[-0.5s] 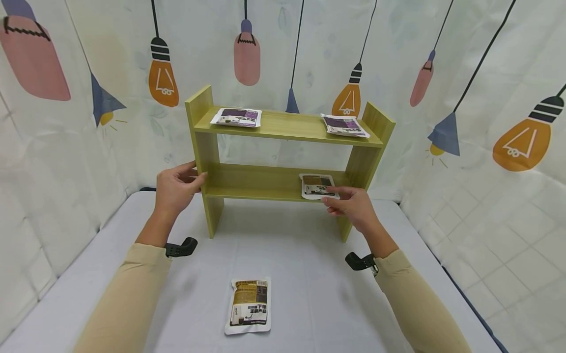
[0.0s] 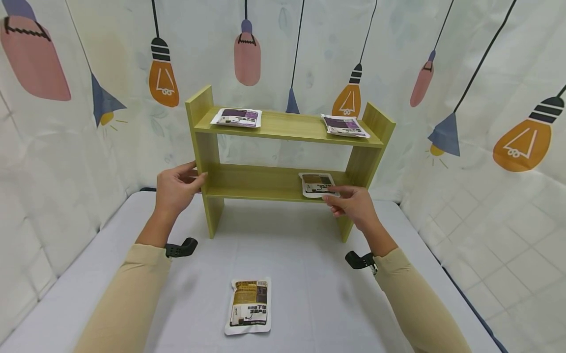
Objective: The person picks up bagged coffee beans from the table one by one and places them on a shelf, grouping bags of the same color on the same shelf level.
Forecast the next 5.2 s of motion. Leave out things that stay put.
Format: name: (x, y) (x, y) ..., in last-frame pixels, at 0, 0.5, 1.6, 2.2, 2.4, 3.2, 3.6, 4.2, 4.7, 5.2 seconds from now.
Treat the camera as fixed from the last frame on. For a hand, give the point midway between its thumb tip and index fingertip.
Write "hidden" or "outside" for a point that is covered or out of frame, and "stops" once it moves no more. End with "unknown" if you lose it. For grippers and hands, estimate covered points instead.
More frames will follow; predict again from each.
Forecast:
right hand: (318, 195) (317, 194) (317, 196) (312, 207) (308, 212) (293, 241) (283, 256) (267, 282) (256, 294) (246, 298)

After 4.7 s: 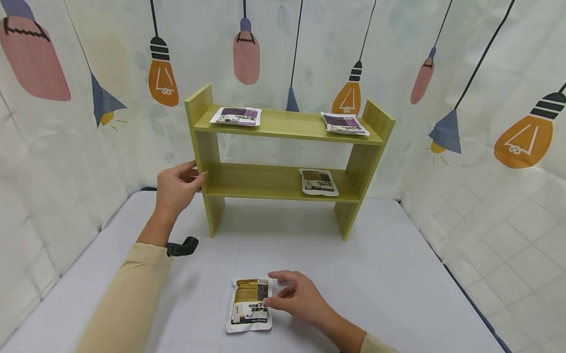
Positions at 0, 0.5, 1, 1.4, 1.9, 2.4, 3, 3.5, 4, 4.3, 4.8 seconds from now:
right hand: (256, 293) (247, 297) (243, 299) (240, 301) (239, 303) (237, 303) (236, 302) (238, 299) stops

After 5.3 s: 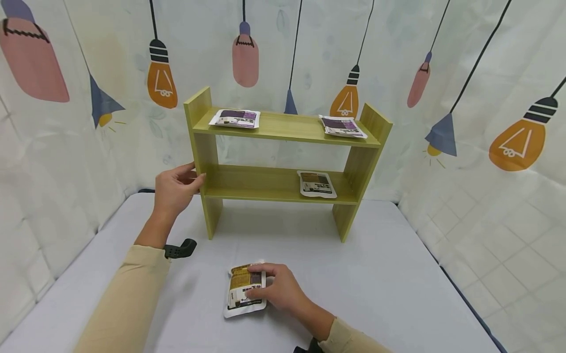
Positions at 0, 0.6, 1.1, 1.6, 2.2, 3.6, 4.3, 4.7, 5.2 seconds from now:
yellow and white coffee bag: (246, 289) (246, 276) (247, 264) (245, 254) (243, 245) (239, 219) (240, 210) (240, 207) (240, 204)
right hand: (235, 287) (237, 275) (238, 262) (238, 254) (236, 243) (232, 219) (233, 210) stops

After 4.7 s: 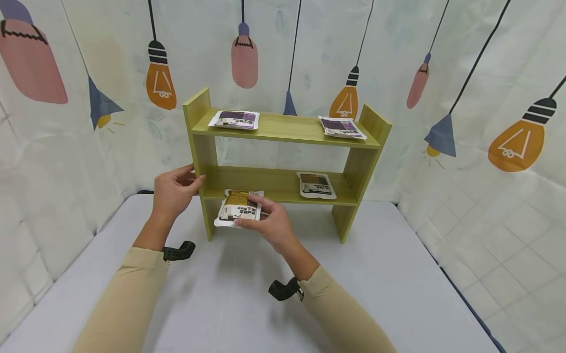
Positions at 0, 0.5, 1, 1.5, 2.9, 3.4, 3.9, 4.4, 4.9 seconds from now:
yellow and white coffee bag: (240, 208) (240, 206) (240, 202) (241, 198) (241, 189) (242, 186) stops
right hand: (231, 211) (231, 211) (232, 207) (232, 203) (231, 192) stops

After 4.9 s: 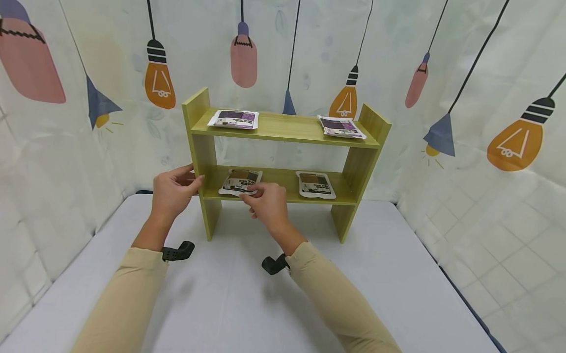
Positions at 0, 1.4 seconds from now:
right hand: (231, 193) (246, 194)

